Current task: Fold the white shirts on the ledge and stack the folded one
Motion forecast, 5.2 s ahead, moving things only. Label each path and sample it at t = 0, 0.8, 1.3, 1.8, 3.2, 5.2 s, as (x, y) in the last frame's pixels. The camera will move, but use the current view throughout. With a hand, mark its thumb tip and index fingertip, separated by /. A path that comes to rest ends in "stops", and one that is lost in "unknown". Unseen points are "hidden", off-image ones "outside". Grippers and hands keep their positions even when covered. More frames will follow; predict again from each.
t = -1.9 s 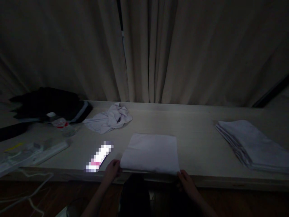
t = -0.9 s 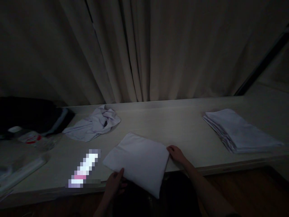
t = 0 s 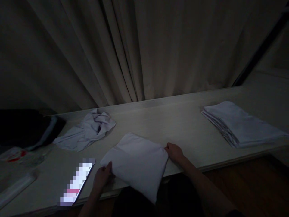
folded white shirt: (136, 164) (142, 160) (143, 161) (143, 162) (147, 164) (150, 161)
right hand: (165, 148)/(167, 149) (152, 201)/(152, 192) (147, 200)/(146, 195) unknown

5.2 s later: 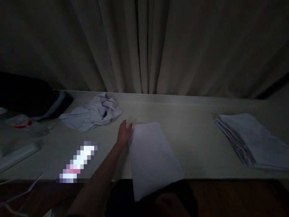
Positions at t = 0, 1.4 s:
left hand: (131, 127)/(128, 125) (138, 190)/(140, 189)

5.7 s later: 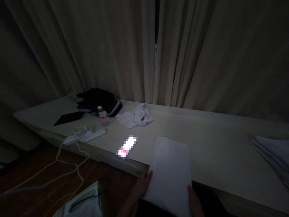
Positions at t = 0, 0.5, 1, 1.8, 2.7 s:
folded white shirt: (169, 175) (166, 174) (162, 179) (170, 166) (172, 149)
left hand: (151, 172)/(151, 174) (147, 180)/(147, 180) (144, 186)/(143, 186) (156, 150)/(155, 151) (170, 137)/(167, 130)

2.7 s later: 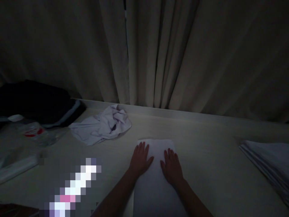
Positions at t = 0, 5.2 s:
folded white shirt: (156, 178) outside
left hand: (152, 157)/(148, 146) outside
right hand: (162, 161)/(165, 151) outside

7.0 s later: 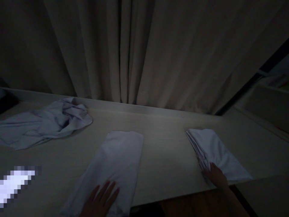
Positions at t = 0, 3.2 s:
folded white shirt: (113, 172) (142, 88)
stack of folded white shirts: (214, 155) (143, 178)
left hand: (100, 203)/(120, 193) (82, 65)/(89, 62)
right hand: (205, 172)/(209, 165) (179, 86)/(175, 90)

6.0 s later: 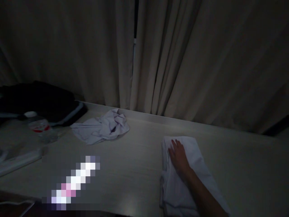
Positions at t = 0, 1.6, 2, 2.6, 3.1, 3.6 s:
folded white shirt: (189, 172) (285, 191) stops
crumpled white shirt: (103, 127) (103, 127) (103, 127) (173, 184) (176, 181) (170, 136)

